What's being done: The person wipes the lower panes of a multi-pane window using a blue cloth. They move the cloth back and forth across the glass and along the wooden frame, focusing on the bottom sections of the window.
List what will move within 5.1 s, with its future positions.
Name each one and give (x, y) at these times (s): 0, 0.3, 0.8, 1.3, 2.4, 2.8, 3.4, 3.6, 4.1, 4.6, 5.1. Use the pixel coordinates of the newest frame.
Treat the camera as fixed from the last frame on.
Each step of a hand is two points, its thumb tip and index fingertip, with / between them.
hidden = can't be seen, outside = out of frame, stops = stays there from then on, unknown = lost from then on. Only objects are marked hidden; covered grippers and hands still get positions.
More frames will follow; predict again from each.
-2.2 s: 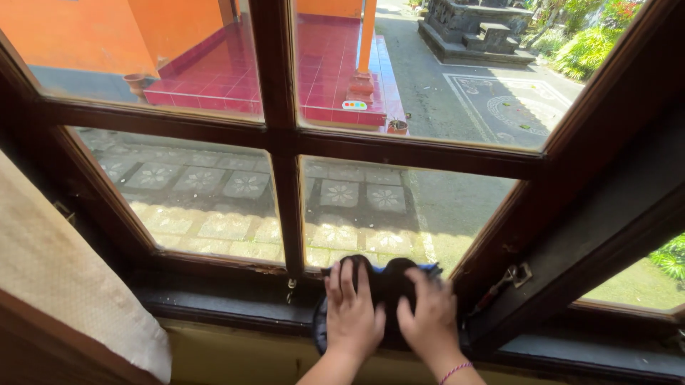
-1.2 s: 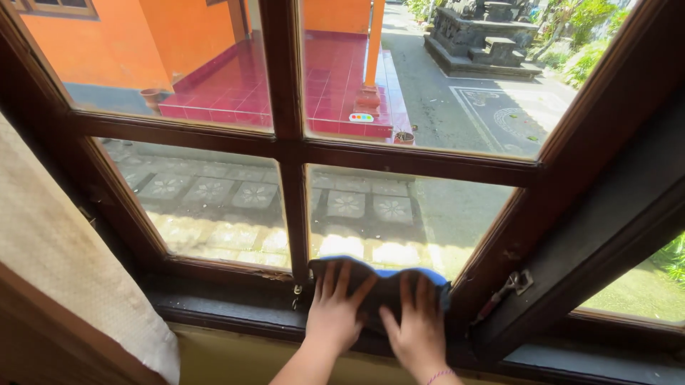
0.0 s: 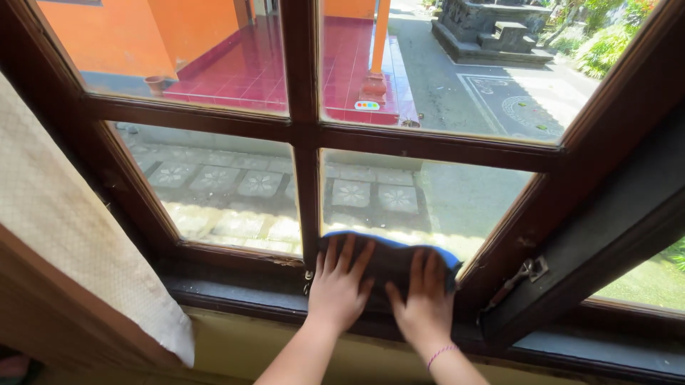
blue and dark gray cloth: (385, 272) (380, 288) (405, 215) (376, 284) (388, 278) (384, 282) (393, 234) (380, 277) (381, 268) (391, 232) (374, 289)
left hand: (370, 281)/(370, 243) (368, 304)/(359, 265) (405, 213)/(412, 171) (353, 305)/(364, 269) (364, 293)/(386, 260) (370, 298)/(367, 253) (386, 236)/(391, 202) (362, 285)/(372, 254) (371, 276)/(371, 242) (377, 237)/(384, 194) (351, 307)/(351, 267)
right hand: (389, 288)/(421, 253) (384, 311)/(410, 275) (407, 216)/(435, 175) (381, 307)/(398, 272) (394, 293)/(404, 267) (387, 302)/(404, 267) (391, 235)/(407, 199) (382, 284)/(388, 251) (377, 279)/(390, 248) (388, 241)/(402, 206) (364, 302)/(373, 272)

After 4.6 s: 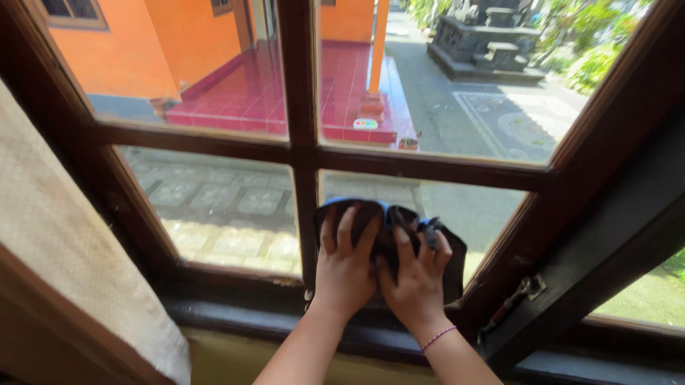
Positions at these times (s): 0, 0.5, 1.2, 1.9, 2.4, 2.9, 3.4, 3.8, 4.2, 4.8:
blue and dark gray cloth: (386, 252) (372, 309) (388, 270) (387, 270) (391, 269) (372, 304) (392, 248) (372, 322) (387, 270) (377, 309)
left hand: (373, 258)/(379, 216) (349, 328)/(348, 288) (363, 282)/(376, 244) (375, 274)/(374, 236) (376, 263)/(382, 234) (351, 320)/(356, 280) (379, 251)/(385, 212) (341, 342)/(350, 305) (382, 270)/(374, 234) (351, 321)/(361, 287)
right hand: (383, 262)/(396, 228) (362, 323)/(371, 292) (392, 283)/(398, 249) (386, 293)/(395, 246) (392, 280)/(399, 247) (373, 320)/(380, 287) (391, 258)/(403, 221) (380, 356)/(378, 311) (396, 283)/(397, 246) (386, 327)/(384, 290)

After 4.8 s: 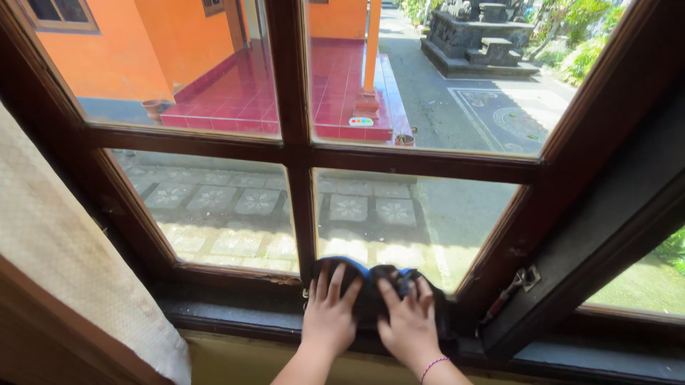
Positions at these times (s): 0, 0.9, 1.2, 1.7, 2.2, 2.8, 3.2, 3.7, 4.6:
blue and dark gray cloth: (375, 299) (394, 237) (376, 295) (389, 246) (383, 283) (386, 255) (392, 249) (375, 303) (371, 304)
left hand: (350, 312)/(359, 278) (377, 247)/(386, 203) (348, 311)/(364, 277) (383, 253)/(371, 207) (361, 299)/(371, 265) (379, 263)/(369, 223) (376, 259)/(383, 216) (356, 321)/(351, 275) (342, 327)/(352, 286)
right hand: (384, 317)/(382, 281) (399, 246)/(410, 206) (383, 311)/(382, 276) (387, 253)/(401, 216) (388, 301)/(392, 265) (384, 266)/(392, 225) (401, 257)/(400, 221) (383, 311)/(381, 282) (378, 327)/(383, 291)

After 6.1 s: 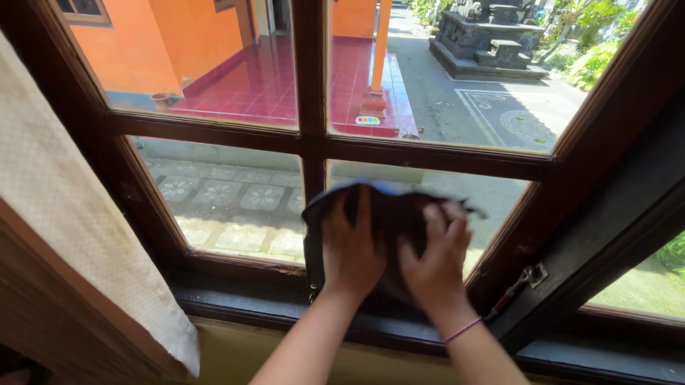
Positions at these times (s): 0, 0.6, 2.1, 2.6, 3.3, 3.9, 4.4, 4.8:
blue and dark gray cloth: (387, 242) (365, 300) (382, 271) (380, 274) (394, 226) (371, 302) (398, 225) (387, 275)
left hand: (380, 241)/(363, 189) (345, 326)/(356, 293) (371, 279)/(373, 236) (366, 282)/(385, 252) (397, 228)/(388, 194) (355, 329)/(364, 285) (386, 234)/(390, 190) (376, 276)/(382, 251)
right hand: (404, 241)/(423, 209) (385, 327)/(383, 294) (392, 274)/(403, 244) (396, 291)/(405, 246) (415, 233)/(454, 189) (394, 326)/(387, 291) (405, 235)/(418, 196) (392, 293)/(398, 271)

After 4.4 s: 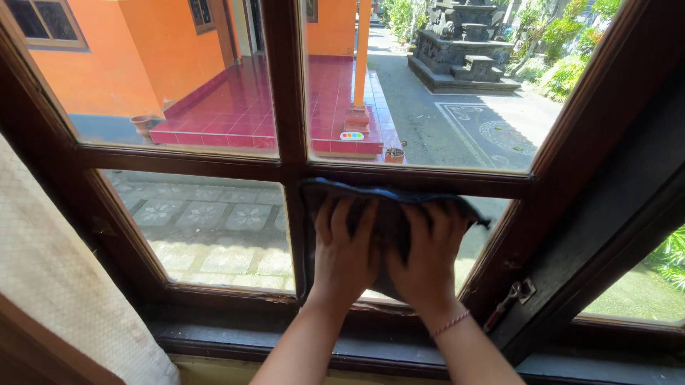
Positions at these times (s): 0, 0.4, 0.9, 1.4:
blue and dark gray cloth: (385, 237) (376, 287) (368, 288) (377, 246)
left hand: (374, 246)/(375, 202) (366, 289)/(371, 264) (358, 299)/(357, 259) (380, 259)/(367, 208)
right hand: (393, 247)/(404, 207) (383, 305)/(388, 282) (375, 307)/(386, 270) (392, 262)/(389, 212)

